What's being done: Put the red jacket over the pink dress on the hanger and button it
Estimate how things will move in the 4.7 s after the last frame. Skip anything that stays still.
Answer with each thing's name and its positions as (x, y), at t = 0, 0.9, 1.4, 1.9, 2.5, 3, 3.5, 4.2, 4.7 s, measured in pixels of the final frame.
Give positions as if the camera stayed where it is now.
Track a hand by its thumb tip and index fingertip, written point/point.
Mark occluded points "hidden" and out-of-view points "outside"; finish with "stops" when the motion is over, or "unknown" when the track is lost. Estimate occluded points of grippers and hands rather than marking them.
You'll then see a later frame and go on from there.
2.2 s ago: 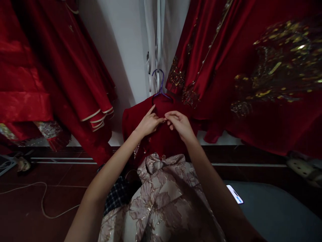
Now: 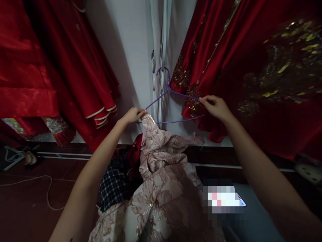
left hand: (146, 112)/(144, 117) (134, 127)/(130, 134) (165, 125)/(163, 125) (165, 135)/(161, 136) (170, 137)/(167, 137) (167, 130)/(165, 133) (129, 124)/(130, 122) (126, 126)/(127, 124) (131, 117)/(133, 115)

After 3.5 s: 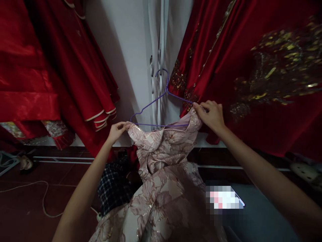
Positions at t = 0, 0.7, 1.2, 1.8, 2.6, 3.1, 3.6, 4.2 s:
red jacket with jeweled buttons: (132, 153) (132, 153) (132, 153) (131, 155) (128, 132) (138, 137) (137, 135) (136, 132)
left hand: (129, 126)/(130, 124) (126, 128)/(127, 127) (131, 119)/(132, 118) (136, 146)/(135, 143) (133, 104)/(131, 105) (156, 95)/(156, 93) (146, 102)/(146, 107) (143, 104)/(145, 106)
right hand: (195, 105)/(198, 111) (195, 105)/(199, 113) (193, 106)/(198, 114) (192, 106)/(197, 115) (193, 106)/(198, 114) (186, 109)/(195, 120) (171, 113)/(171, 119) (159, 124)/(157, 125)

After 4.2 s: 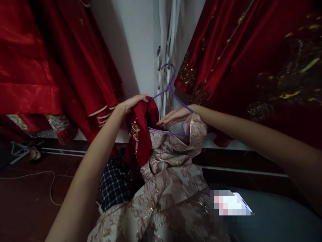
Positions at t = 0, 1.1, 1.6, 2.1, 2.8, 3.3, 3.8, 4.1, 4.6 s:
red jacket with jeweled buttons: (140, 133) (146, 124) (154, 116) (167, 120) (169, 122) (168, 122) (169, 122) (170, 120) (171, 121)
left hand: (148, 101)/(150, 103) (146, 100)/(145, 102) (145, 97)/(144, 100) (148, 100)/(146, 103) (153, 107)/(148, 104) (154, 109)/(149, 106) stops
right hand: (165, 124)/(162, 125) (160, 117)/(162, 113) (182, 98)/(182, 95) (227, 117)/(225, 113) (218, 133)/(219, 126) unknown

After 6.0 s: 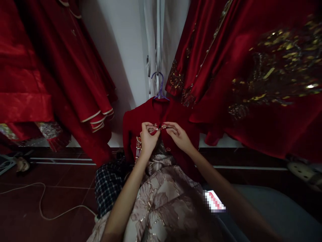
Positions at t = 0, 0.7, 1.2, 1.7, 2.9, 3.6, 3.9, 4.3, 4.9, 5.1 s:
left hand: (159, 131)/(154, 126) (159, 131)/(159, 129) (163, 132)/(161, 130) (161, 132)/(161, 129) (161, 131)/(162, 131) (159, 137)/(161, 134) (156, 137)/(163, 139) (147, 139)/(146, 144) (152, 150)/(150, 150) (152, 149)/(153, 146)
right hand: (167, 131)/(165, 124) (165, 130)/(165, 126) (165, 130)/(163, 125) (163, 130)/(162, 124) (162, 130)/(167, 122) (172, 142)/(173, 142) (173, 138)/(171, 140) (170, 143)/(164, 140) (150, 147)/(156, 141) (152, 143)/(158, 138)

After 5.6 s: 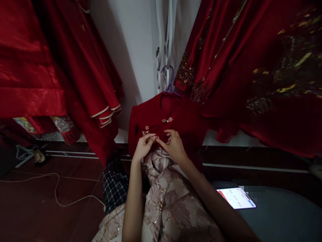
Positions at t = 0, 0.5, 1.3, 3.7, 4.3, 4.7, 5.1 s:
left hand: (157, 139)/(158, 136) (158, 139)/(158, 136) (152, 134)/(149, 130) (150, 142)/(143, 138) (143, 143)/(143, 141) (154, 143)/(154, 139) (158, 145)/(155, 144)
right hand: (159, 140)/(163, 133) (159, 139)/(161, 136) (158, 134)/(158, 132) (165, 151)/(167, 147) (172, 142)/(175, 139) (167, 141)/(165, 137) (162, 142)/(161, 139)

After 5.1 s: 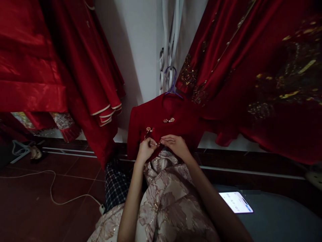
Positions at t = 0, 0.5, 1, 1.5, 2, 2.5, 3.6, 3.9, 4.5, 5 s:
left hand: (158, 146)/(155, 145) (158, 147)/(156, 146) (160, 148)/(157, 150) (159, 148)/(158, 150) (156, 147)/(153, 148) (159, 150)/(156, 149) (159, 150)/(156, 150) (159, 150)/(155, 149) (154, 136)/(155, 136) (148, 133)/(150, 131)
right hand: (162, 143)/(161, 140) (161, 144)/(159, 141) (161, 145)/(158, 142) (161, 145)/(159, 142) (173, 136)/(171, 134) (162, 148)/(160, 147) (163, 147)/(160, 146) (163, 149)/(160, 147) (168, 151)/(165, 151) (167, 155)/(164, 154)

